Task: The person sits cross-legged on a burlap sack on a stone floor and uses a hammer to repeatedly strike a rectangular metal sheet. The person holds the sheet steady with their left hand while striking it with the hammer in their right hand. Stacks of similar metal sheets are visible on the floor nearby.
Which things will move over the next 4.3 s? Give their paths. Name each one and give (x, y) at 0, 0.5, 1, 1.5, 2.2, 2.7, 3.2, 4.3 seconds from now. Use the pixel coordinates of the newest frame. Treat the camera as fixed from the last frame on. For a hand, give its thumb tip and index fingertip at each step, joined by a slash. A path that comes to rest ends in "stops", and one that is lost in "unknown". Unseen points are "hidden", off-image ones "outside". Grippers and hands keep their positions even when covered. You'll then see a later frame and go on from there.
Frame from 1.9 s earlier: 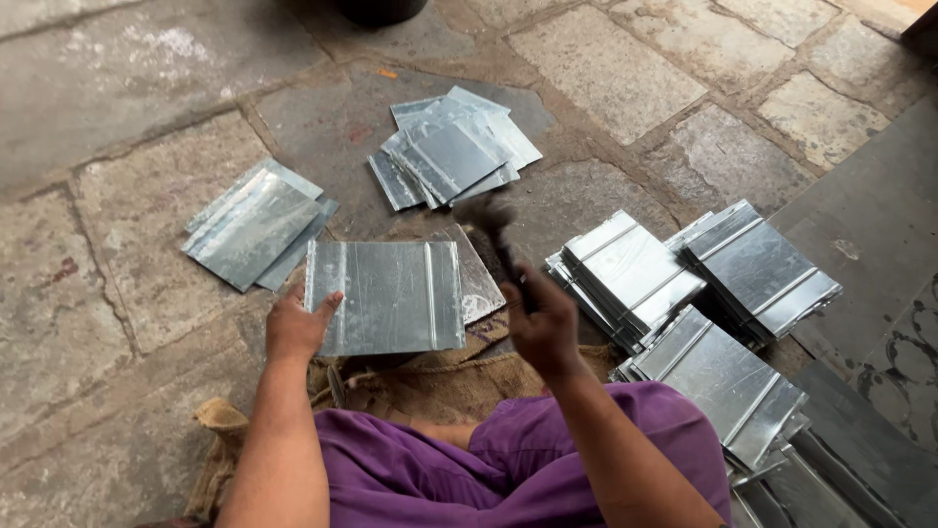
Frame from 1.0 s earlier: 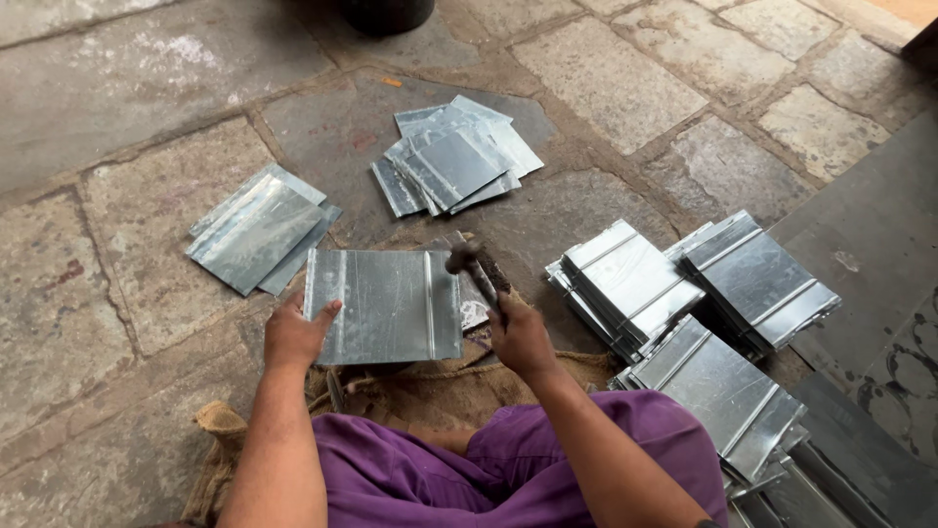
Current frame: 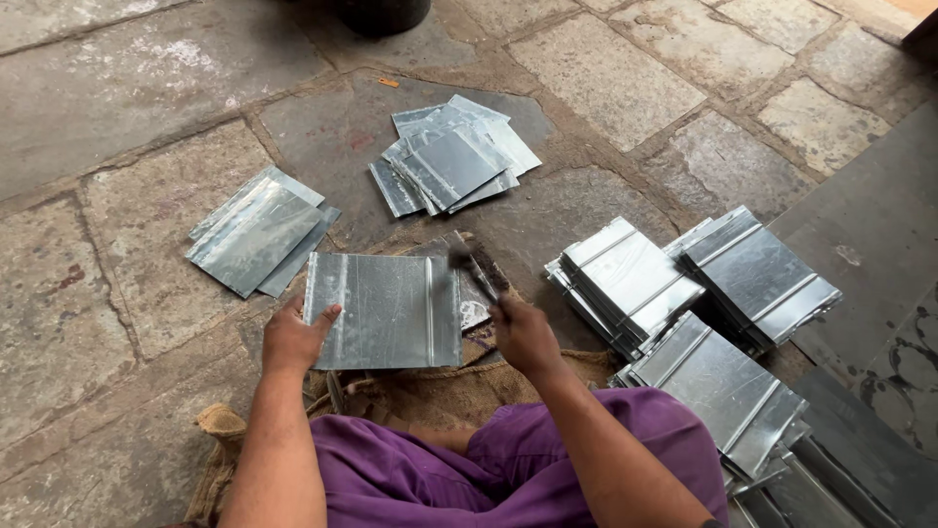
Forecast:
rectangular galvanized metal sheet: (383, 311) (383, 311) (384, 314) (378, 299) (378, 295) (381, 294) (387, 302) (399, 331)
dark iron hammer: (478, 276) (480, 267) (478, 262) (499, 255) (485, 298) (499, 291) (496, 305) (745, 180)
left hand: (341, 309)/(299, 297) (340, 310)/(300, 298) (340, 308)/(303, 300) (324, 299)/(306, 300) (326, 297)/(307, 303) (326, 295)/(308, 304) (341, 302)/(303, 300) (357, 317)/(320, 285)
right hand: (495, 297)/(496, 287) (494, 291)/(496, 286) (490, 290)/(493, 284) (510, 298)/(509, 290) (502, 322)/(502, 316) (509, 326)/(507, 317) (507, 332)/(513, 331) (645, 263)/(632, 242)

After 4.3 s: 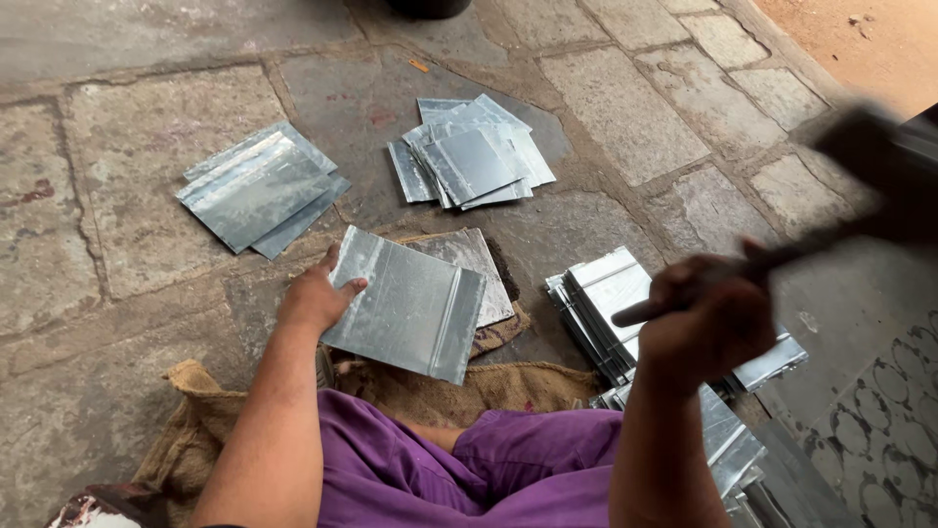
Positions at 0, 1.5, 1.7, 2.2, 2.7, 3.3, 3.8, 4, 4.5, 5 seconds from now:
rectangular galvanized metal sheet: (405, 304) (408, 293) (406, 294) (410, 291) (413, 289) stops
dark iron hammer: (821, 235) (496, 285) (546, 230) (500, 274) (538, 289) (546, 292) (800, 337) (494, 294) (583, 286) (789, 339)
left hand: (367, 281)/(331, 240) (372, 272)/(339, 235) (366, 269)/(335, 234) (369, 263)/(338, 230) (371, 265)/(349, 250) (371, 261)/(334, 247) (369, 258)/(345, 252) (366, 259)/(344, 252) (371, 255)/(332, 243) (366, 256)/(337, 251)
right hand: (703, 290)/(688, 267) (526, 308)/(529, 290) (548, 287)/(538, 281) (508, 312)/(513, 297) (531, 312)/(532, 297) (529, 318)/(526, 302) (670, 345)/(668, 315) (503, 327)/(503, 312) (569, 326)/(556, 322) (676, 343)/(673, 320)

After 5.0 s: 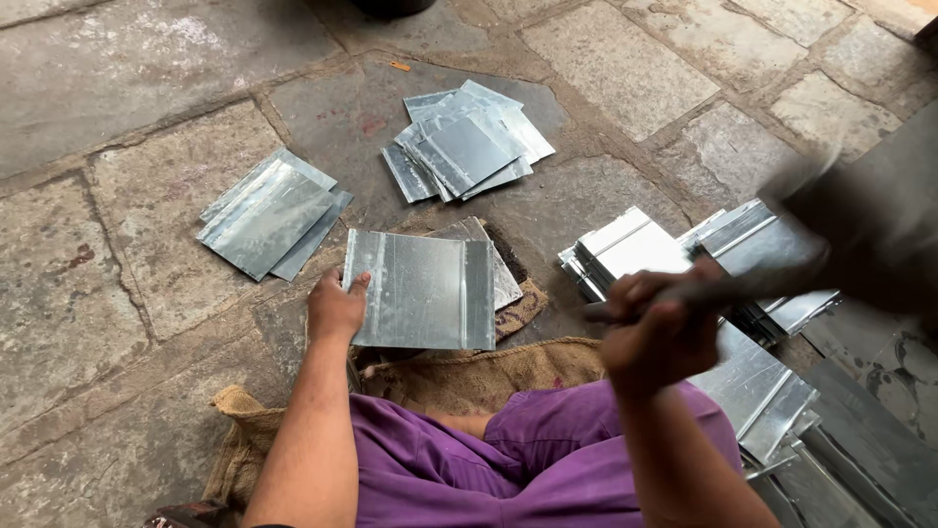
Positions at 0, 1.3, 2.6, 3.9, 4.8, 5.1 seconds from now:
rectangular galvanized metal sheet: (419, 290) (418, 284) (413, 281) (410, 279) (411, 273) (402, 268)
dark iron hammer: (777, 282) (568, 264) (490, 292) (504, 263) (748, 255) (492, 279)
left hand: (368, 273)/(342, 273) (361, 270)/(343, 277) (354, 264)/(326, 269) (347, 264)/(337, 276) (344, 266)/(343, 282) (336, 259)/(332, 266)
right hand: (662, 305)/(656, 283) (535, 316)/(533, 297) (508, 330)/(508, 317) (524, 313)/(522, 307) (655, 326)/(661, 295) (512, 323)/(510, 313)

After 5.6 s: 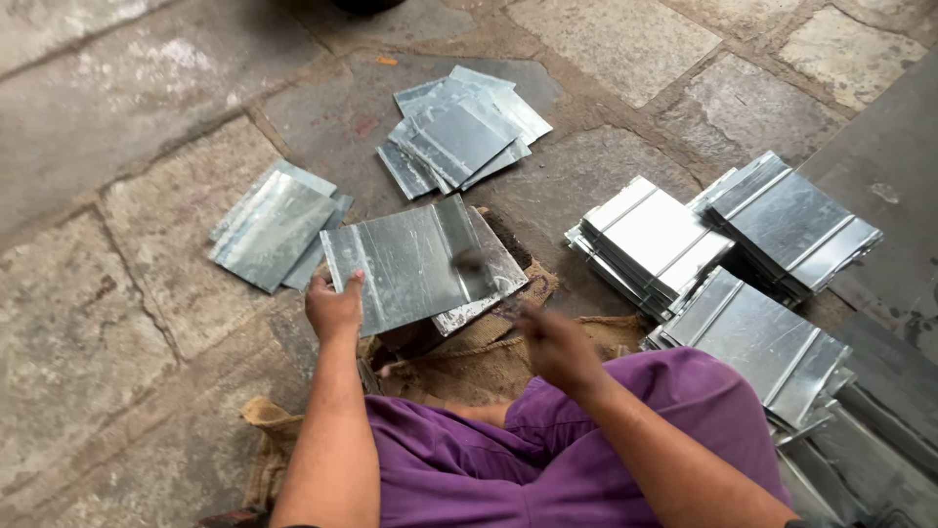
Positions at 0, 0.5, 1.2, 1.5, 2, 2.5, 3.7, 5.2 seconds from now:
rectangular galvanized metal sheet: (407, 267) (404, 265) (405, 267) (402, 269) (404, 269) (408, 271) (425, 301) (423, 291)
dark iron hammer: (492, 282) (705, 257) (543, 268) (554, 194) (503, 272) (495, 316) (503, 256) (550, 227)
left hand: (360, 272)/(339, 280) (355, 269)/(339, 277) (354, 272)/(341, 281) (352, 272)/(339, 284) (350, 273)/(335, 289) (352, 275)/(337, 285) (369, 292)/(355, 290) (371, 293)/(352, 311)
right hand: (522, 301)/(519, 286) (609, 296)/(600, 274) (534, 317)/(526, 309) (570, 277)/(568, 250) (530, 324)/(533, 305) (515, 348)/(520, 330) (520, 294)/(523, 287) (556, 273)/(551, 268)

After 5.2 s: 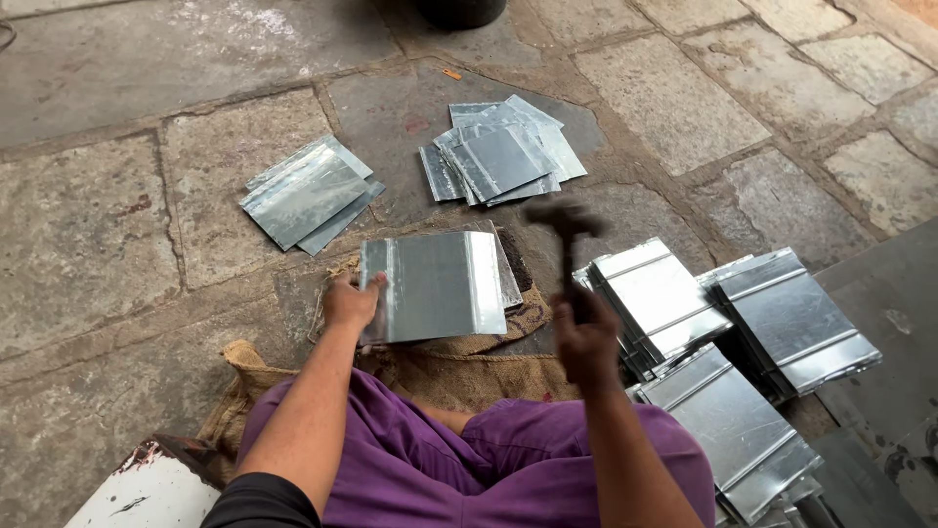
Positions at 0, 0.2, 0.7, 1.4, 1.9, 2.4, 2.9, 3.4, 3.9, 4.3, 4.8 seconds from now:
rectangular galvanized metal sheet: (432, 287) (426, 281) (415, 272) (419, 268) (420, 272) (421, 273) (425, 273) (425, 278) (424, 273) (426, 275) (427, 280)
dark iron hammer: (566, 255) (502, 285) (681, 323) (677, 384) (613, 352) (691, 380) (686, 319) (612, 294) (530, 270) (494, 297) (580, 342)
left hand: (384, 275)/(362, 287) (369, 274)/(345, 283) (381, 264)/(339, 273) (384, 263)/(349, 275) (387, 261)/(349, 272) (386, 264)/(352, 275) (392, 263)/(351, 264) (389, 265)/(351, 262) (387, 261)/(350, 258) (387, 265)/(352, 266) (388, 269)/(350, 267)
right hand: (559, 299)/(556, 294) (512, 324)/(515, 325) (605, 346)/(623, 306) (660, 366)/(614, 334) (598, 360)/(561, 357) (658, 387)/(593, 362) (655, 346)/(601, 331) (600, 328)/(569, 324) (548, 308)/(524, 320) (510, 322)/(495, 328) (562, 343)/(527, 332)

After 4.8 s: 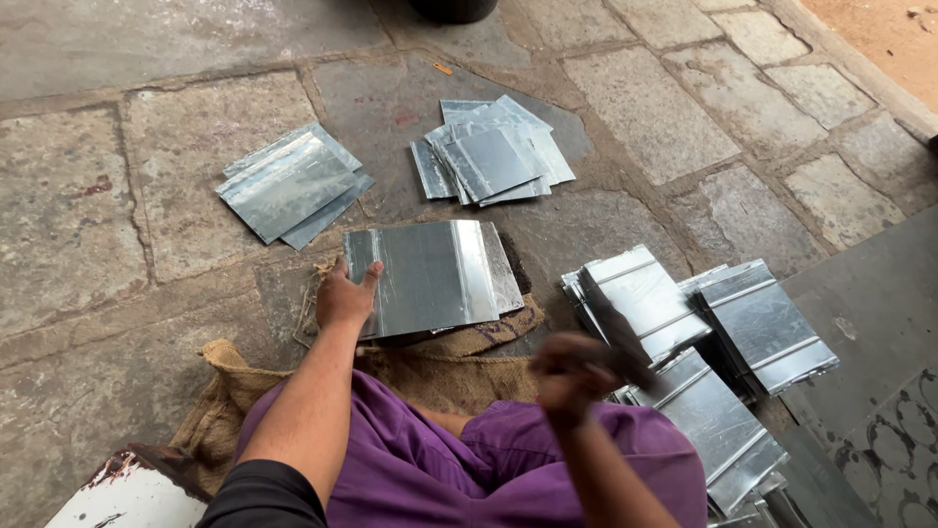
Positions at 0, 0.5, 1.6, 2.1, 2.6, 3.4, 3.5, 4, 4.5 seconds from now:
dark iron hammer: (604, 355) (687, 382) (724, 350) (664, 267) (606, 238) (552, 284) (500, 274) (489, 274) (524, 268)
right hand: (586, 356)/(547, 343) (650, 380)/(600, 360) (667, 347)/(622, 332) (639, 309)/(605, 301) (597, 297)/(563, 294) (548, 312)/(523, 300) (512, 301)/(501, 308) (514, 303)/(507, 310) (527, 300)/(512, 295)

